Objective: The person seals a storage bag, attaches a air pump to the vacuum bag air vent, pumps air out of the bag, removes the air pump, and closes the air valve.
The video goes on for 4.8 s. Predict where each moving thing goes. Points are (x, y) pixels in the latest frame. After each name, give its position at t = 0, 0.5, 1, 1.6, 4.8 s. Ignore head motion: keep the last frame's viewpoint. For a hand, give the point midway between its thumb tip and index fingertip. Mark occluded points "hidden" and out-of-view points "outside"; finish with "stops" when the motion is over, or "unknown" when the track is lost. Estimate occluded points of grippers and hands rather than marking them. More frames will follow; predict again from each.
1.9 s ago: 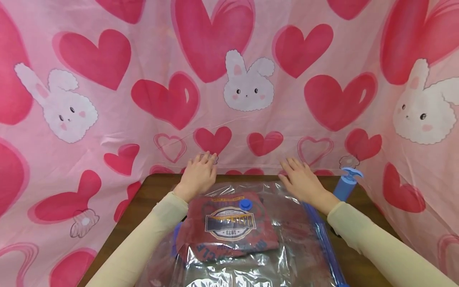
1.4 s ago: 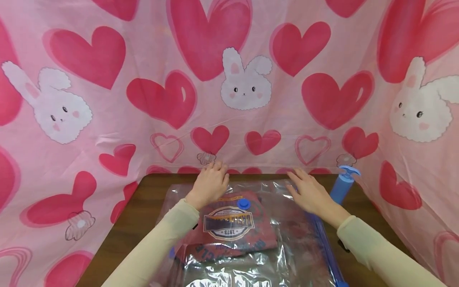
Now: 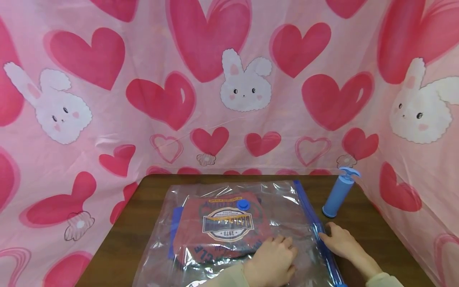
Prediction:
left hand: (298, 266) outside outside outside outside
right hand: (325, 233) (328, 251) (331, 257) (332, 263) unknown

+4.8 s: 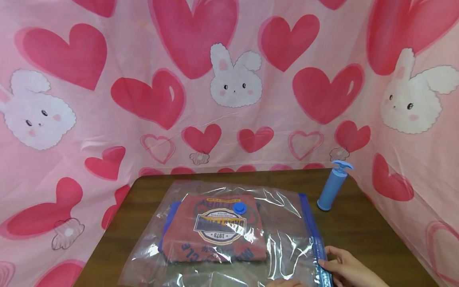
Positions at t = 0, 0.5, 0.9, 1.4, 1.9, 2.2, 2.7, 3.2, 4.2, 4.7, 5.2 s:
small blue sealing clip: outside outside outside outside outside (320, 282) (321, 285) outside (317, 273) (315, 268) (315, 264)
left hand: outside outside outside outside outside outside outside outside (316, 284) (311, 278) (308, 273)

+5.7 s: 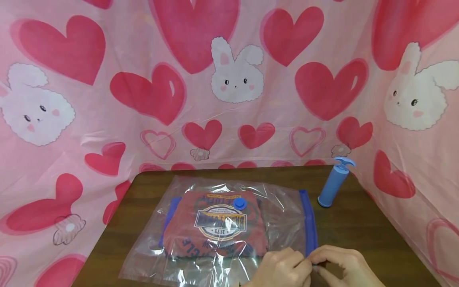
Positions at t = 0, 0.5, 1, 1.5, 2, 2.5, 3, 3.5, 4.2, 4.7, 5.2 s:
small blue sealing clip: (314, 262) (313, 260) (311, 257) (310, 255) (311, 255) (311, 250) (311, 247) (311, 243) (312, 240) (312, 238) (310, 236)
left hand: (303, 275) (303, 275) (304, 268) (302, 267) (303, 270) (306, 272) (307, 274) (312, 275) (313, 276) stops
right hand: (310, 271) (312, 268) (309, 262) (309, 263) (309, 260) (313, 255) (315, 253) (315, 250) (315, 247) (315, 244) (313, 241)

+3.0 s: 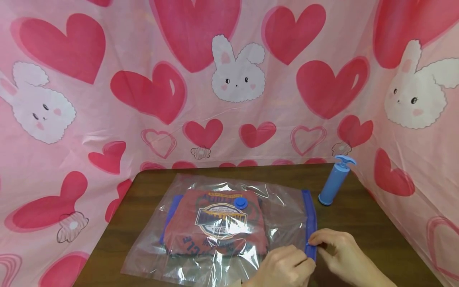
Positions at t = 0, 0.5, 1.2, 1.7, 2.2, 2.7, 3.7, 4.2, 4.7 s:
small blue sealing clip: (312, 245) (311, 241) (313, 238) (312, 236) (311, 234) stops
left hand: (308, 271) (312, 272) (314, 273) (316, 274) stops
right hand: (315, 250) (316, 247) (315, 244) (316, 241) (314, 239) (313, 237) stops

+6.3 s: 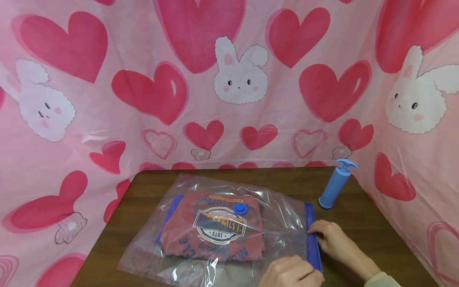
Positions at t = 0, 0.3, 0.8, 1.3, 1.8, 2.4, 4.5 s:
small blue sealing clip: (311, 233) (312, 232) (311, 230) (312, 228) (313, 229) (312, 228) (312, 223)

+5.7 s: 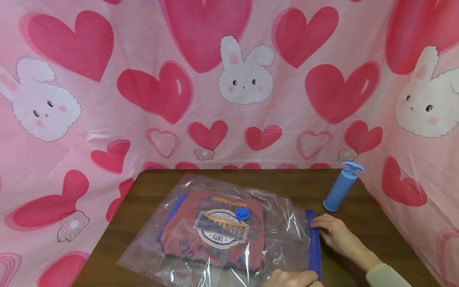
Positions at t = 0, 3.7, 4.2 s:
small blue sealing clip: (313, 225) (316, 215) (319, 215)
right hand: (317, 231) (318, 217) (323, 215)

